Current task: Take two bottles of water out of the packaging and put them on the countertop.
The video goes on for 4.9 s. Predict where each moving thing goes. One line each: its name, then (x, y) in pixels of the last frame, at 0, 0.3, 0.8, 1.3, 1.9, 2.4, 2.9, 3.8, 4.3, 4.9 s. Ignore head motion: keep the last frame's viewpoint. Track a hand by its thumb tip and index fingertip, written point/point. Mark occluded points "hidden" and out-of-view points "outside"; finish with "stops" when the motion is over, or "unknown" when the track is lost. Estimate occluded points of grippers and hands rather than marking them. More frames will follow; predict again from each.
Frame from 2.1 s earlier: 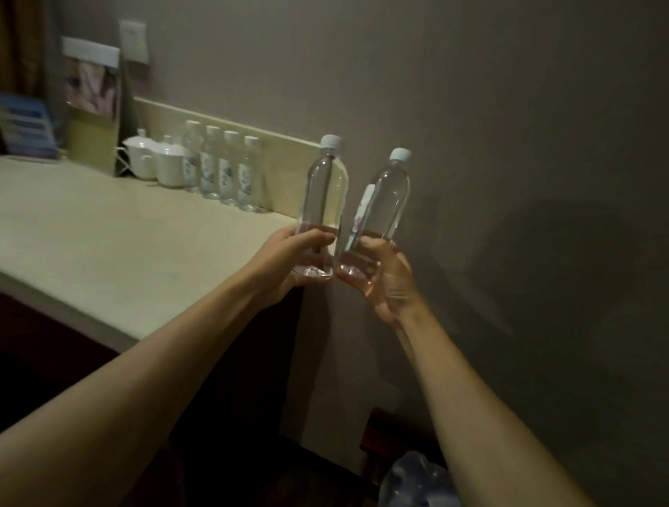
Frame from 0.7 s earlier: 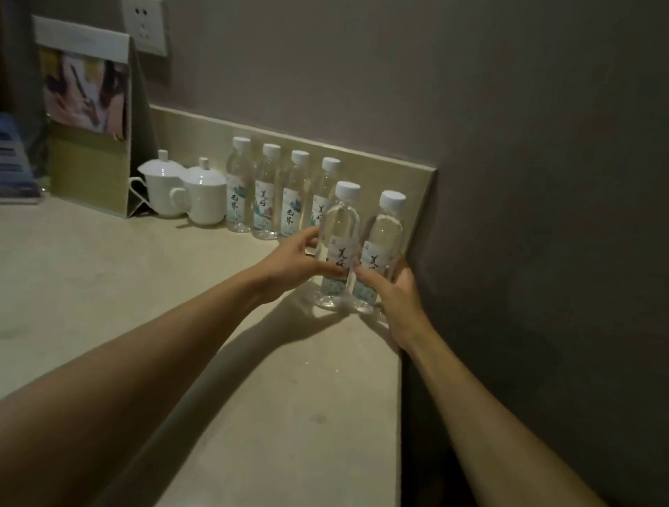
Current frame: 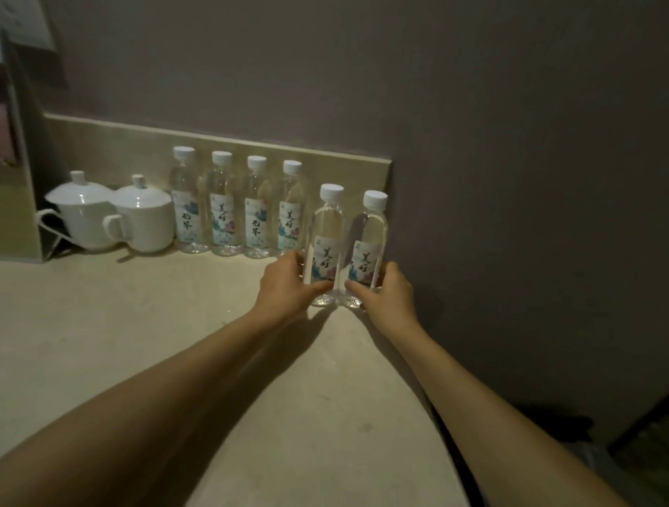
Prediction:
clear water bottle with white cap: (325, 247) (325, 237) (327, 229) (325, 220) (323, 215) (323, 214) (323, 212) (325, 213) (325, 213) hidden
clear water bottle with white cap: (365, 249) (363, 241) (359, 234) (356, 225) (352, 220) stops
left hand: (334, 281)/(313, 261) (330, 269)/(314, 253) (329, 255)/(305, 262) (328, 246)/(309, 254) (318, 245)/(308, 249) (323, 239)/(309, 249) (320, 240)/(308, 248) (326, 255)/(310, 259) (401, 230)/(394, 247) outside/(652, 384)
right hand: (347, 284)/(370, 271) (345, 272)/(368, 263) (344, 260)/(368, 253) (344, 249)/(365, 245) (342, 242)/(361, 238) (341, 241)/(360, 238) (343, 241)/(361, 238) (352, 247)/(364, 244) (450, 253)/(442, 243) outside

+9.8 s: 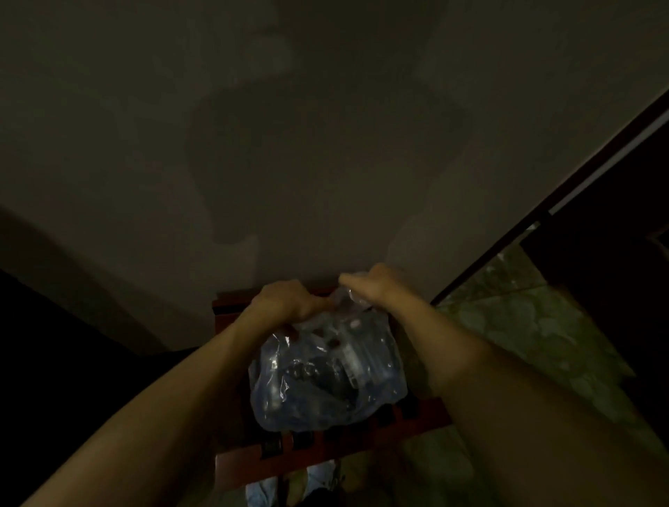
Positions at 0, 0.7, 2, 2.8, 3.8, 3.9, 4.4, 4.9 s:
clear water bottle with white cap: hidden (312, 241) outside hidden hidden hidden hidden hidden
clear water bottle with white cap: hidden (353, 188) (86, 144) hidden hidden hidden hidden hidden
left hand: (341, 299)/(313, 308) (313, 268)/(317, 267) (63, 341)/(6, 226) unknown
right hand: (335, 276)/(357, 293) (357, 205)/(344, 215) (9, 337)/(94, 212) unknown

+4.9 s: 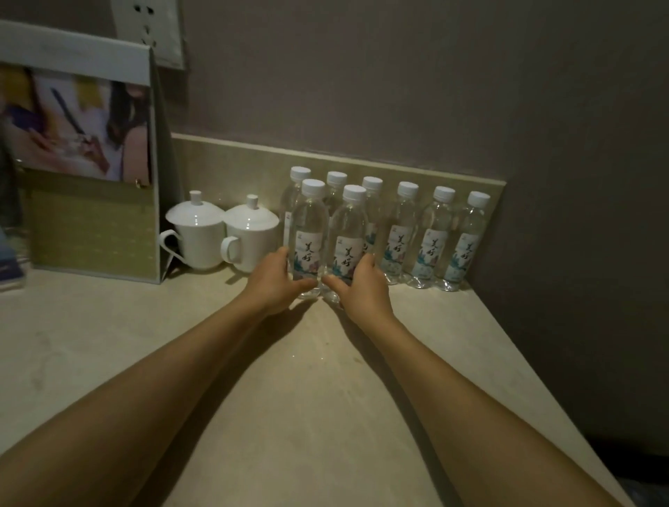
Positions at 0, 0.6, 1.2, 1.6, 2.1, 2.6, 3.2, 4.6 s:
left hand: (315, 279)/(302, 254) (316, 272)/(298, 250) (318, 271)/(295, 252) (317, 272)/(297, 250) (318, 273)/(297, 254) (317, 274)/(298, 253) (331, 266)/(315, 278) outside
right hand: (323, 273)/(353, 258) (328, 269)/(358, 248) (331, 268)/(360, 248) (329, 266)/(357, 249) (330, 267)/(360, 249) (329, 266)/(359, 251) (336, 265)/(366, 254) outside

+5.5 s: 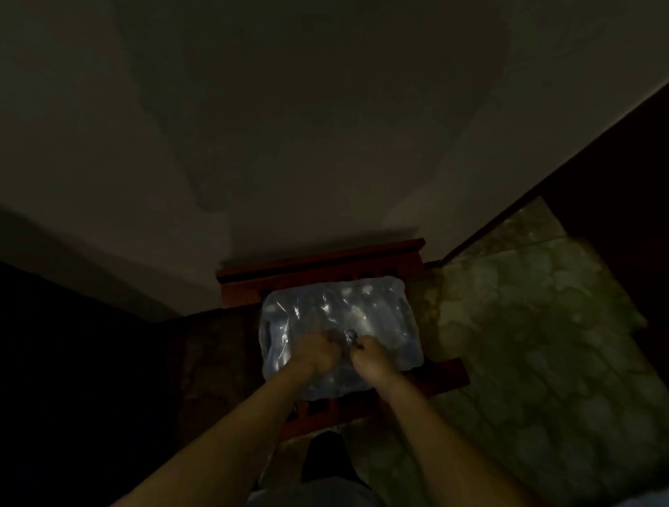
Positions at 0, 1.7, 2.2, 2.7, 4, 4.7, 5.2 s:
clear water bottle with white cap: hidden hidden hidden hidden (324, 352) (179, 304) hidden
clear water bottle with white cap: hidden hidden hidden hidden (365, 352) (313, 324) hidden

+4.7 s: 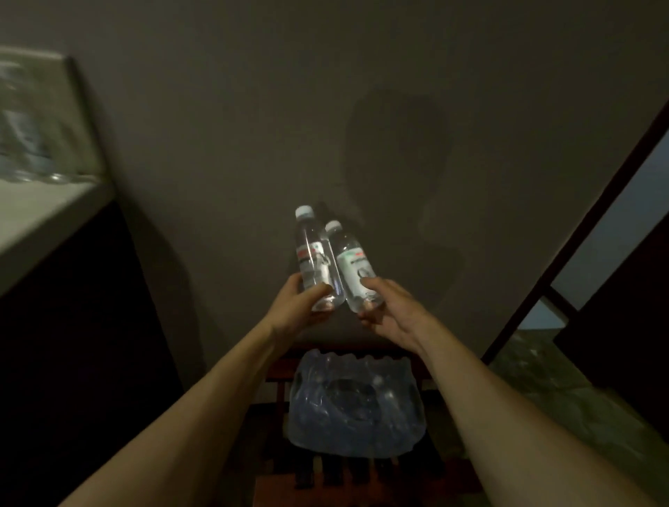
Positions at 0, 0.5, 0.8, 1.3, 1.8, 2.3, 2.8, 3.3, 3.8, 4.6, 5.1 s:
clear water bottle with white cap: (316, 259) (194, 167) (23, 155) outside outside outside outside outside outside outside outside
clear water bottle with white cap: (353, 269) (257, 168) (81, 154) outside outside outside outside outside outside outside outside
left hand: (330, 287)/(322, 279) (226, 236)/(187, 182) (15, 192)/(49, 186) outside outside outside outside outside outside outside outside
right hand: (357, 280)/(360, 284) (229, 252)/(247, 211) (57, 244)/(68, 219) outside outside outside outside outside outside outside outside

